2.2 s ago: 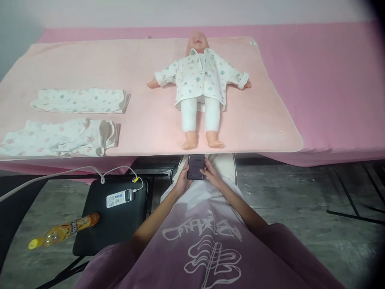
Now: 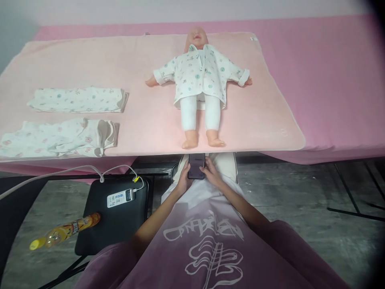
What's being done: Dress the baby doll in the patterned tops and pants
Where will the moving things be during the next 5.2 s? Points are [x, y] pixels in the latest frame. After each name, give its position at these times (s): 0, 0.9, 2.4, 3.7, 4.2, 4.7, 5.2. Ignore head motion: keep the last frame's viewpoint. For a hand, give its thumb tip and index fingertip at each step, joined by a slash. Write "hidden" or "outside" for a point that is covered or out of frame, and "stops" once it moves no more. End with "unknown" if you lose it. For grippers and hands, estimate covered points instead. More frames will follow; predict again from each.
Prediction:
left hand: [192, 164]/[195, 158] [190, 163]/[195, 158] [198, 172]/[195, 157] [190, 163]/[195, 158] [192, 164]/[194, 158] [197, 171]/[195, 157] [192, 164]/[194, 157]
right hand: [199, 166]/[200, 159] [198, 171]/[199, 157] [205, 160]/[198, 157] [197, 173]/[198, 157] [199, 167]/[198, 158] [202, 169]/[199, 155] [200, 173]/[199, 156]

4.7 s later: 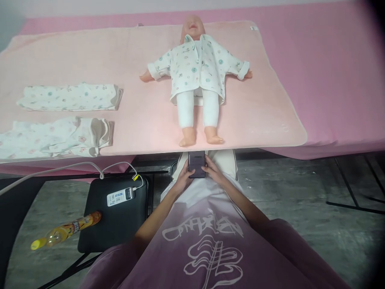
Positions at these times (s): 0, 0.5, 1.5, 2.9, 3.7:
left hand: [196, 169]/[194, 155] [191, 162]/[193, 155] [189, 163]/[193, 155] [190, 166]/[193, 154] [191, 162]/[193, 155]

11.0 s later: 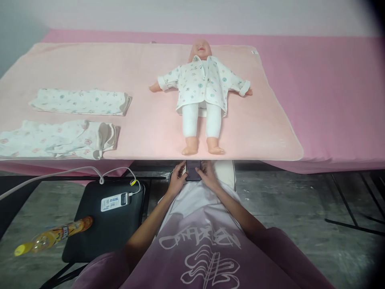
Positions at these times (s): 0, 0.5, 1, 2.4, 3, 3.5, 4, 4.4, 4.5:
left hand: [188, 171]/[186, 162] [187, 165]/[187, 161] [187, 166]/[186, 161] [185, 167]/[186, 163] [162, 120]/[174, 118] [201, 70]/[196, 72] [203, 74]/[199, 78] [199, 75]/[198, 78] [196, 77]/[194, 78]
right hand: [196, 168]/[200, 162] [197, 171]/[200, 163] [197, 171]/[200, 163] [200, 169]/[202, 163] [241, 156]/[233, 156] [205, 76]/[208, 76] [207, 79]/[210, 78] [206, 82]/[211, 84] [207, 80]/[212, 84]

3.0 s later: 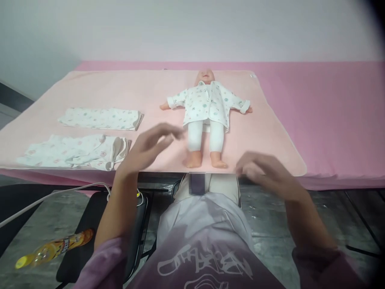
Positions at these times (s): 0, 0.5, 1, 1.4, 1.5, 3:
white patterned baby jacket: [206, 104] [206, 108] [205, 108] [206, 107] [205, 107] [206, 114]
left hand: [172, 138]/[182, 135] [206, 93]/[202, 95] [208, 97]/[204, 99] [205, 97]/[203, 100] [201, 99]/[200, 100] [180, 97]/[176, 99]
right hand: [243, 171]/[236, 171] [209, 98]/[212, 98] [211, 101]/[214, 100] [210, 103]/[215, 104] [211, 101]/[216, 104] [230, 102]/[236, 102]

